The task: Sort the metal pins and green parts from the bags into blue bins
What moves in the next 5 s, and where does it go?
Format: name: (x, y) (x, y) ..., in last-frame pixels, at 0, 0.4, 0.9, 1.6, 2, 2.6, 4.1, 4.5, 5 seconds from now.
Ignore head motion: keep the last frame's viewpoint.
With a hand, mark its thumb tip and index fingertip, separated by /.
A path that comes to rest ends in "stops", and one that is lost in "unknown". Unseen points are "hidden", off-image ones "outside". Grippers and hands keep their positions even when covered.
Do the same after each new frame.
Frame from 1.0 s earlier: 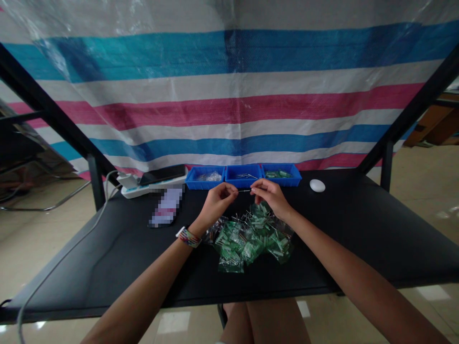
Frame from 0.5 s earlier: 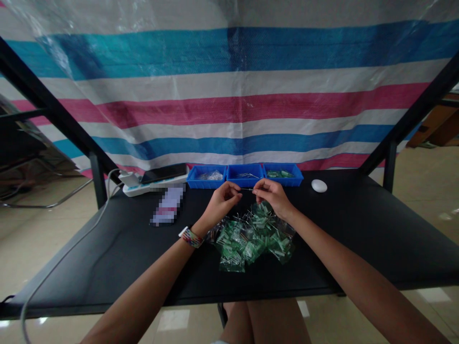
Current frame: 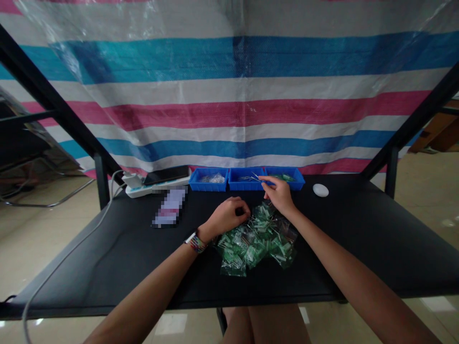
thin metal pin: hidden (250, 209) (246, 196) (245, 195) (247, 193) (248, 196) hidden hidden hidden
left hand: (247, 215)/(250, 216) (247, 204)/(247, 207) (242, 192)/(240, 195) (241, 190)/(240, 200) (244, 195)/(239, 197) (246, 196)/(240, 197) (250, 211)/(251, 212) (246, 199)/(247, 201) (245, 196)/(244, 195)
right hand: (262, 182)/(259, 181) (262, 185)/(258, 187) (251, 195)/(252, 203) (252, 195)/(253, 196) (255, 191)/(254, 191) (253, 194)/(255, 197) (262, 187)/(256, 183) (259, 188)/(258, 193) (250, 194)/(251, 203)

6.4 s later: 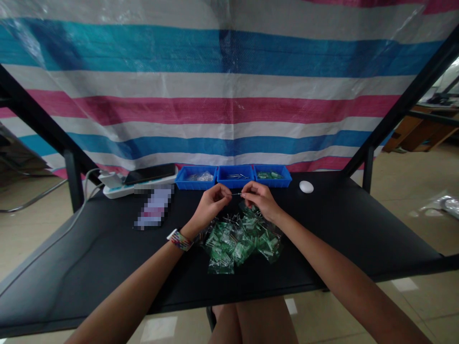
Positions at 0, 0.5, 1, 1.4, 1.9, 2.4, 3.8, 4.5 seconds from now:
small bag of green parts: hidden (247, 205) (247, 205) (242, 208) (238, 203) (236, 200) (237, 192) (259, 176)
left hand: (233, 197)/(230, 196) (236, 212)/(243, 208) (239, 214)/(247, 204) (239, 214)/(240, 206) (232, 204)/(232, 200) (232, 204)/(232, 193) (232, 192)/(229, 196) (229, 193)/(231, 197)
right hand: (241, 194)/(244, 193) (252, 181)/(248, 175) (249, 188)/(246, 188) (248, 190)/(245, 190) (248, 192)/(244, 192) (239, 204)/(243, 201) (245, 193)/(239, 191) (261, 176)/(261, 173)

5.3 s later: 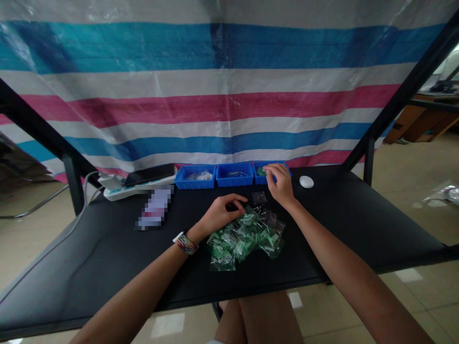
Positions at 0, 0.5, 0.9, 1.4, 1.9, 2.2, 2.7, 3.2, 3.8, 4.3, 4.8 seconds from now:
small bag of green parts: (248, 217) (233, 191) (236, 190) (236, 194) (235, 192) (238, 191) (263, 172) stops
small clear plastic bag of parts: (259, 198) (259, 198) (259, 198) (259, 198) (259, 198) (259, 198) (259, 198) (259, 198) (257, 195) (238, 200) (234, 191)
left hand: (245, 212)/(248, 201) (227, 187)/(226, 183) (223, 184)/(225, 195) (233, 191)/(234, 201) (234, 192)/(233, 197) (234, 192)/(229, 196) (235, 203)/(237, 204) (233, 202)/(236, 203) (233, 201)/(235, 203) (238, 199)/(234, 198) (230, 188)/(227, 200)
right hand: (268, 171)/(262, 171) (241, 191)/(241, 189) (242, 190)/(243, 188) (245, 190)/(239, 191) (239, 193)/(237, 186) (241, 189)/(238, 185) (267, 175)/(264, 167) (264, 177)/(262, 172) (256, 199)/(253, 196) (238, 195)/(235, 188) (238, 195)/(239, 192)

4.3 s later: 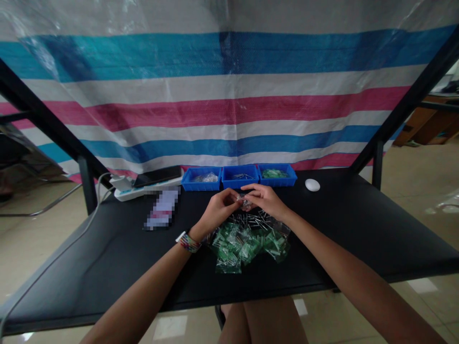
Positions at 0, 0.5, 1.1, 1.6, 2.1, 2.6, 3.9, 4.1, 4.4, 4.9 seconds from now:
small clear plastic bag of parts: (244, 202) (240, 193) (241, 198) (240, 196) (237, 195) (211, 179) (207, 178) stops
left hand: (243, 201)/(240, 199) (236, 190)/(233, 202) (239, 193)/(238, 200) (237, 192)/(235, 206) (235, 191)/(238, 200) (210, 179)/(211, 180) (232, 189)/(235, 199) (236, 191)/(238, 202) (237, 193)/(237, 202) (240, 198)/(238, 197)
right hand: (244, 197)/(241, 189) (244, 197)/(245, 194) (246, 194)/(244, 195) (244, 196)/(245, 193) (245, 197)/(242, 197) (248, 209)/(241, 208) (252, 190)/(253, 189) (250, 192)/(251, 192) (246, 195)/(247, 193) (247, 189)/(248, 198)

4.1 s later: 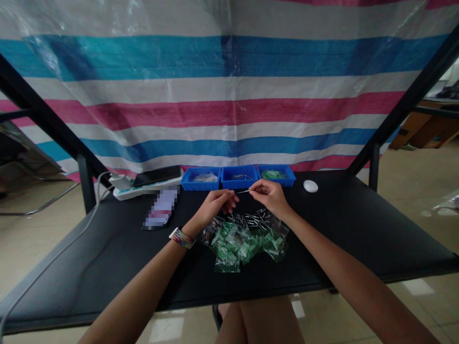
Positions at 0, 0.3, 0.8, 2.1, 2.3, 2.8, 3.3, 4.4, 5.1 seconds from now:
thin metal pin: (243, 192) (241, 194) (242, 194) (248, 181) (251, 174) hidden hidden hidden hidden
left hand: (235, 191)/(238, 202) (237, 193)/(237, 202) (239, 198)/(237, 197) (236, 198)/(237, 199) (242, 211)/(246, 209) (246, 218)/(248, 216) (244, 220)/(246, 220) (237, 205)/(239, 204) (234, 192)/(232, 202)
right hand: (249, 192)/(251, 192) (246, 195)/(247, 193) (247, 189)/(247, 198) (253, 182)/(257, 183) (256, 175)/(259, 176) (254, 177)/(252, 178) (250, 183)/(250, 187) (247, 189)/(252, 200) (241, 196)/(243, 197)

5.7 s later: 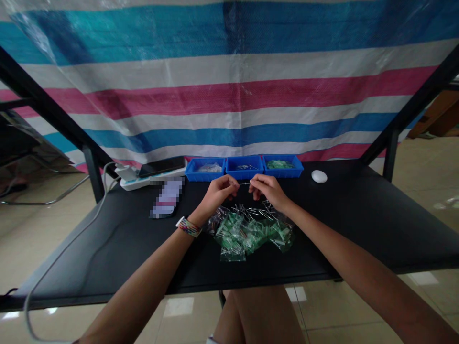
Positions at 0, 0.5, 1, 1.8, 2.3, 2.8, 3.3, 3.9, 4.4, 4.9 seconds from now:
small clear plastic bag of parts: hidden (222, 213) (222, 213) (222, 213) (222, 213) (230, 197) (241, 185) stops
left hand: (240, 186)/(237, 188) (239, 181)/(236, 190) (243, 185)/(238, 186) (226, 176)/(228, 175) (227, 177)/(228, 176) (228, 178)/(230, 178) (242, 188)/(239, 182) (238, 179)/(238, 196) (242, 183)/(240, 189) (236, 178)/(234, 197)
right hand: (249, 180)/(251, 188) (248, 184)/(251, 187) (248, 183)/(254, 184) (246, 191)/(241, 192) (229, 215)/(224, 215) (235, 198)/(235, 195) (244, 185)/(245, 176) (246, 184)/(246, 183) (248, 180)/(247, 174) (241, 187)/(244, 186)

